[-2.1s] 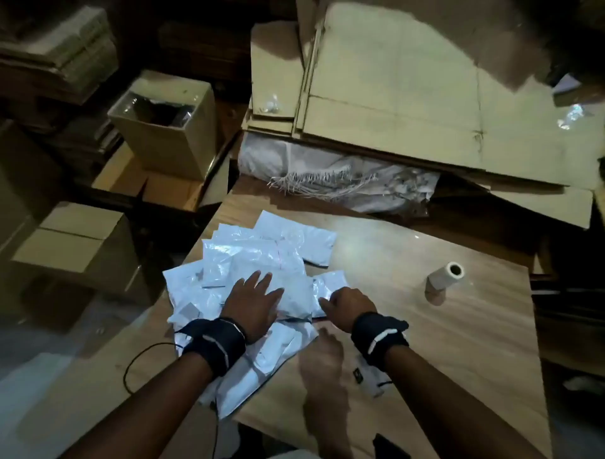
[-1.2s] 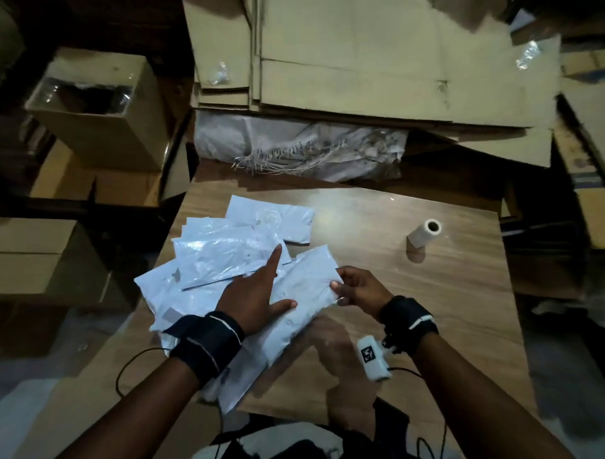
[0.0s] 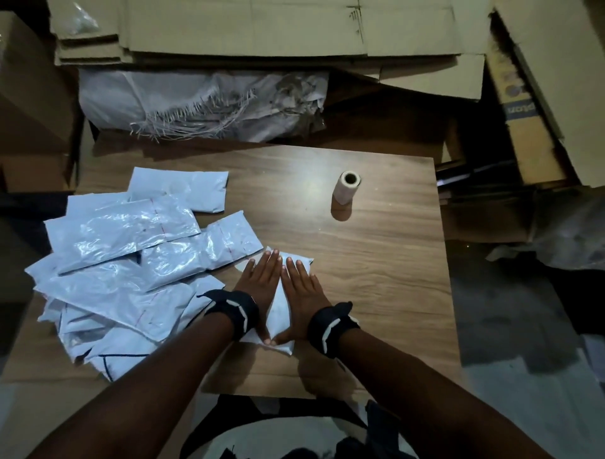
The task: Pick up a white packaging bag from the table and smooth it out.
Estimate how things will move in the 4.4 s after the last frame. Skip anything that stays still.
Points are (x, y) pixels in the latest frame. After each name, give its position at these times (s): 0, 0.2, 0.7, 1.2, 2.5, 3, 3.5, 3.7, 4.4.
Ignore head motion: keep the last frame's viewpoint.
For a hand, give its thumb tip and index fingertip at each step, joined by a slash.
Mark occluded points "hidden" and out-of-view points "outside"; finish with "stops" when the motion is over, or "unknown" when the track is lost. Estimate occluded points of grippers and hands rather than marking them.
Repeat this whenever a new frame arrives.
roll of orange and white labels: (346, 187) (346, 187) (344, 185) (332, 207) (326, 233) (316, 224) stops
orange and white barcode label: hidden hidden hidden hidden (326, 229) (319, 270) (306, 284) (286, 290) (282, 274)
left hand: (275, 336)/(276, 256) (273, 338)/(276, 257) (273, 339)/(272, 277) (301, 262)/(271, 222) (320, 243)/(318, 223) (318, 238)/(302, 205) (299, 277)/(299, 277) (281, 286)/(282, 286) (275, 269)/(276, 277)
right hand: (268, 340)/(285, 265) (274, 327)/(285, 265) (340, 184)/(354, 166) (338, 210)/(343, 195) (344, 226)/(344, 219) (326, 259)/(344, 266) (311, 268)/(330, 269) (309, 277)/(317, 282) (291, 274)/(289, 280)

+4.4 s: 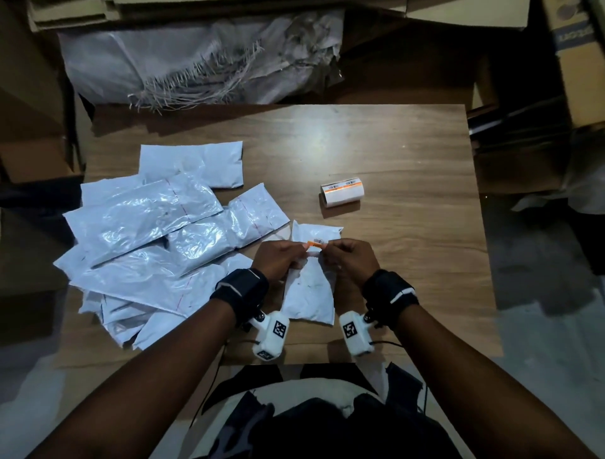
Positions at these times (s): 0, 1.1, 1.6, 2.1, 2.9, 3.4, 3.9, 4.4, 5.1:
white packaging bag: (311, 274) (311, 274) (311, 274) (311, 274) (311, 274) (311, 274) (311, 274) (327, 284) (448, 168)
orange and white barcode label: (314, 247) (315, 236) (315, 256) (315, 241) (314, 240) (315, 239) (312, 242) (331, 251) (446, 135)
left hand: (307, 243)/(308, 251) (315, 241)/(314, 240) (307, 254)/(308, 243) (308, 240)/(306, 253) (309, 234)/(297, 237) (311, 262)/(308, 234) (312, 263)/(299, 231) (322, 296)/(318, 260) (443, 199)/(433, 158)
right hand: (323, 247)/(322, 253) (323, 245)/(327, 242) (324, 259)/(324, 257) (321, 240)/(323, 249) (323, 236)/(329, 246) (315, 266)/(321, 240) (313, 268)/(325, 240) (332, 296)/(350, 270) (461, 182)/(464, 162)

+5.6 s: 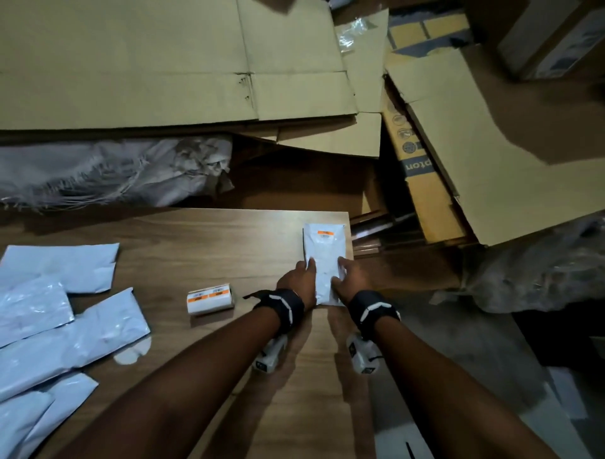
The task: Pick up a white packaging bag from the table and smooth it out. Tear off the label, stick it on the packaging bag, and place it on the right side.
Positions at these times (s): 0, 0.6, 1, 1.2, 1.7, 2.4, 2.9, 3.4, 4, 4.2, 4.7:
long white packaging bag: (71, 345) (71, 345) (71, 345) (71, 345) (81, 342) (82, 349) (136, 403) (150, 414) stops
left hand: (317, 292)/(311, 255) (238, 331)/(242, 287) (99, 364)/(103, 316) (63, 369)/(68, 325) (69, 364)/(67, 334) (71, 379)/(75, 379) (115, 408)/(119, 353) outside/(159, 360) (147, 450)/(157, 360) (145, 453)/(157, 360) (135, 408)/(138, 386)
right hand: (333, 277)/(339, 259) (245, 319)/(247, 281) (130, 363)/(136, 323) (87, 373)/(98, 333) (85, 382)/(92, 363) (93, 372)/(85, 381) (165, 398)/(160, 392) (141, 412)/(162, 370) (143, 412)/(162, 368) (143, 411)/(162, 368) (140, 436)/(173, 404)

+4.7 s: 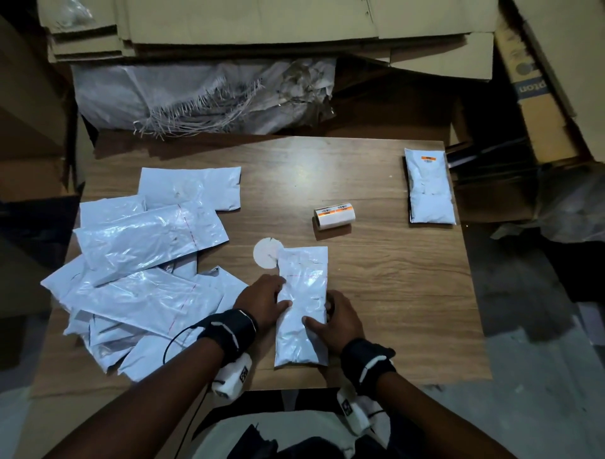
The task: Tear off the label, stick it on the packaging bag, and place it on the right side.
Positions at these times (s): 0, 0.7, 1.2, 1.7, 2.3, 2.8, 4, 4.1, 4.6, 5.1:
long white packaging bag: (302, 306) (318, 294) (320, 295) (311, 297) (316, 311) stops
left hand: (291, 299)/(287, 283) (250, 281)/(253, 264) (294, 312)/(295, 283) (299, 354)/(287, 312) (317, 347)/(312, 324) (316, 340)/(302, 268) (333, 217)/(322, 214) (333, 216)/(321, 216) (333, 222)/(325, 214) (332, 222)/(327, 209)
right hand: (303, 317)/(319, 298) (315, 328)/(316, 320) (307, 311)/(314, 286) (332, 301)/(345, 265) (327, 297)/(308, 275) (313, 330)/(313, 274) (344, 213)/(340, 209) (343, 216)/(338, 211) (342, 215)/(341, 219) (343, 213)/(342, 217)

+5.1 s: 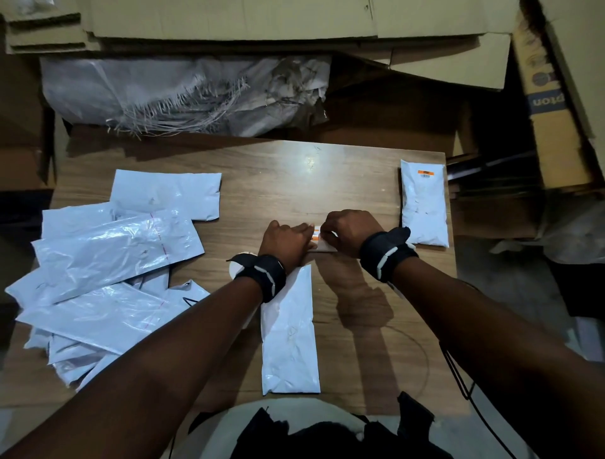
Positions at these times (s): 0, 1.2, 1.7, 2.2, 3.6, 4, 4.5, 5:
orange and white barcode label: hidden hidden hidden (364, 208) (285, 298) (283, 293) stops
left hand: (314, 240)/(310, 225) (313, 242)/(310, 227) (310, 242)/(312, 225) (311, 249)/(312, 227) (277, 296)/(279, 296) (277, 288)/(278, 291) (275, 283)/(275, 285) (276, 286)/(263, 283)
right hand: (325, 232)/(325, 235) (323, 240)/(329, 239) (328, 239)/(332, 240) (345, 202)/(346, 208) (296, 299)/(296, 302) (296, 293)/(295, 302) (290, 284)/(295, 294) (297, 285)/(304, 283)

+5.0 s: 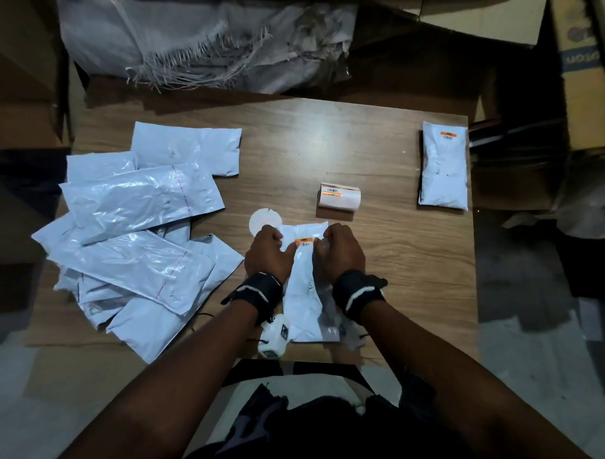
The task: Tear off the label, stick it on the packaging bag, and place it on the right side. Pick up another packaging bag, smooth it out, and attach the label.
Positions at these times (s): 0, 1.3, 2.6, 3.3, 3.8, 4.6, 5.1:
long white packaging bag: (307, 282) (340, 250) (396, 166) stops
orange and white barcode label: (304, 242) (349, 198) (398, 128) stops
left hand: (296, 240)/(284, 238) (329, 251)/(324, 194) (390, 189)/(393, 131) (385, 197)/(394, 138) (289, 190)/(283, 175) (176, 263)/(172, 250) (104, 224)/(64, 209)
right hand: (317, 240)/(324, 239) (350, 266)/(375, 219) (410, 170)/(412, 138) (391, 190)/(407, 135) (371, 221)/(366, 203) (232, 261)/(234, 247) (187, 242)/(186, 227)

